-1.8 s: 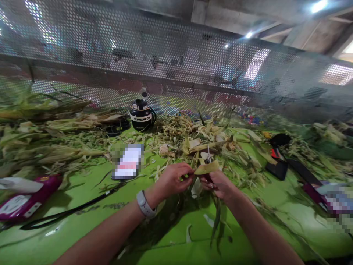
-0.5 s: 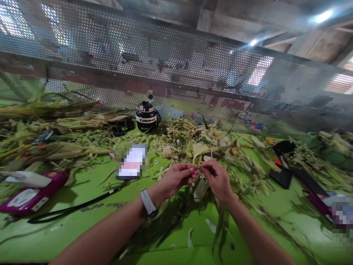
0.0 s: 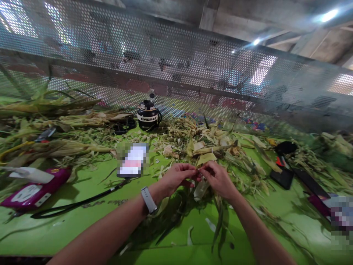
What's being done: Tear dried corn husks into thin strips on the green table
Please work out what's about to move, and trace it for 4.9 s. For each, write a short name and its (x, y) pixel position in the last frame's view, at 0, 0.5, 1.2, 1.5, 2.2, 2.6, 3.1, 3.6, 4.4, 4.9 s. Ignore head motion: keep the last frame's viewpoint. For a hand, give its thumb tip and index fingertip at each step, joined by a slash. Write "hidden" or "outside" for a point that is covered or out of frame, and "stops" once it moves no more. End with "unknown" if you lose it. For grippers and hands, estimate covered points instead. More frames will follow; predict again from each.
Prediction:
left hand: (200, 172)/(199, 173) (198, 170)/(197, 170) (200, 173)/(194, 172) (200, 173)/(196, 170) (198, 170)/(195, 170) (200, 172)/(197, 170) (198, 172)/(195, 170) (193, 168)/(191, 168) (195, 168)/(196, 169) (204, 173)/(200, 174)
right hand: (200, 170)/(201, 172) (198, 169)/(202, 167) (202, 169)/(202, 163) (202, 168)/(203, 164) (202, 169)/(201, 172) (202, 167)/(203, 167) (203, 170)/(203, 165) (203, 170)/(203, 167) (202, 169)/(202, 167) (205, 171)/(206, 167)

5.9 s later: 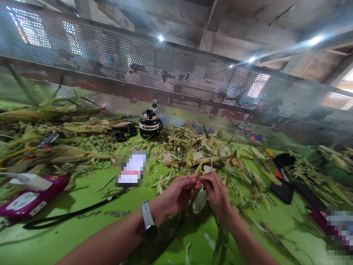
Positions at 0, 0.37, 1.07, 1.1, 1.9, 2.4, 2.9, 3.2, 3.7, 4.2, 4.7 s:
right hand: (203, 181)/(198, 180) (201, 180)/(200, 181) (200, 180)/(200, 172) (200, 181)/(200, 172) (200, 181)/(200, 174) (200, 179)/(200, 173) (200, 177)/(201, 172) (201, 179)/(200, 173) (201, 181)/(197, 180) (201, 179)/(199, 178) (201, 178)/(202, 176)

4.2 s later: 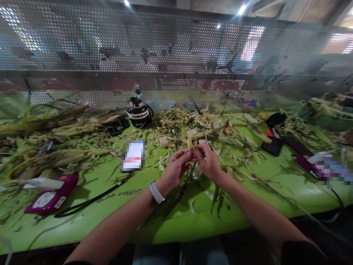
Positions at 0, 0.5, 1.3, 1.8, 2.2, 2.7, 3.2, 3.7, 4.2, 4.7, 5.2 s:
yellow-green corn husk piece: (190, 145) (189, 146) (190, 146) (191, 146) (191, 146) (190, 147) (191, 146) (190, 146) (191, 148) (191, 148) (187, 152)
right hand: (195, 151)/(194, 150) (194, 149)/(196, 148) (194, 153)/(193, 156) (195, 151)/(196, 156) (195, 153)/(197, 157) (194, 156)/(194, 158) (195, 151)/(198, 157) (194, 152)/(196, 158) (194, 153)/(195, 158) (193, 153)/(195, 157) (189, 157)/(192, 162)

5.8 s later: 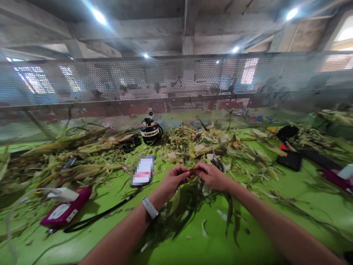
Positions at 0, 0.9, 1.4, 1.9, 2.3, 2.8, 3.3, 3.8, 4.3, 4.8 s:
yellow-green corn husk piece: (192, 170) (190, 166) (189, 166) (188, 164) (188, 164) (188, 165) (188, 165) (188, 166) (189, 165) (190, 165)
left hand: (192, 174)/(190, 173) (191, 171)/(188, 172) (190, 171)/(186, 172) (187, 170)/(184, 169) (188, 170)/(185, 171) (189, 170)/(186, 171) (188, 170)/(186, 172) (188, 170)/(186, 172) (191, 170)/(191, 174) (193, 172)/(192, 174)
right hand: (195, 171)/(196, 176) (194, 171)/(196, 177) (193, 171)/(192, 174) (194, 172)/(193, 169) (193, 172)/(190, 171) (194, 173)/(191, 172) (193, 173)/(190, 172) (192, 172)/(190, 173) (193, 171)/(193, 169) (194, 169)/(193, 162)

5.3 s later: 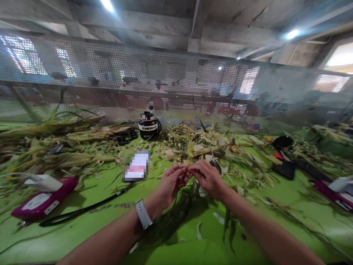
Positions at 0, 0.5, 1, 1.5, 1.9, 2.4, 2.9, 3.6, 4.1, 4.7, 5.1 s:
yellow-green corn husk piece: (188, 166) (189, 165) (190, 164) (188, 165) (189, 164) (189, 163) (188, 164) (184, 162) (183, 160) (185, 161) (186, 161)
black-handled scissors: (215, 163) (215, 163) (215, 163) (215, 163) (215, 163) (215, 163) (216, 161) (221, 157) (208, 169) (202, 173) (201, 173)
left hand: (188, 169)/(186, 169) (189, 169)/(187, 169) (192, 169)/(190, 172) (188, 167)/(186, 173) (190, 168)/(188, 170) (190, 168)/(188, 169) (190, 166)/(188, 168) (185, 162)/(183, 163) (184, 160)/(182, 161) (185, 161)/(183, 162) (186, 162)/(184, 162)
right hand: (191, 173)/(187, 171) (192, 170)/(190, 171) (192, 167)/(196, 163) (187, 172)/(189, 179) (190, 168)/(192, 176) (189, 168)/(190, 176) (215, 168)/(221, 173) (223, 160)/(228, 165) (210, 175)/(208, 170) (199, 181)/(203, 174) (197, 182)/(202, 175)

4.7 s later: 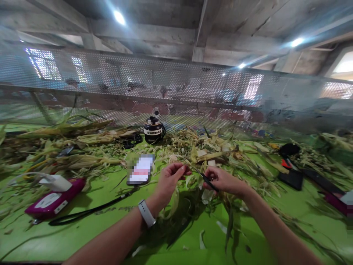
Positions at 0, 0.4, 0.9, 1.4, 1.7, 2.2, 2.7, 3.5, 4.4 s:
yellow-green corn husk piece: (189, 166) (189, 167) (189, 167) (188, 166) (187, 166) (191, 171) (192, 174) (194, 177) (196, 179)
black-handled scissors: (205, 179) (204, 179) (203, 179) (213, 167) (227, 164) (228, 175) stops
left hand: (189, 167)/(187, 167) (190, 167)/(187, 168) (190, 167)/(187, 168) (188, 166)/(186, 167) (188, 167)/(186, 167) (192, 172)/(191, 171) (192, 174)/(191, 175) (194, 176)/(193, 176) (197, 177)/(196, 181)
right hand: (202, 187)/(206, 180) (200, 188)/(205, 181) (200, 186)/(207, 181) (208, 172)/(215, 170) (226, 167)/(234, 172) (194, 174)/(192, 179) (193, 173)/(194, 182) (194, 175)/(199, 183) (197, 180)/(200, 186)

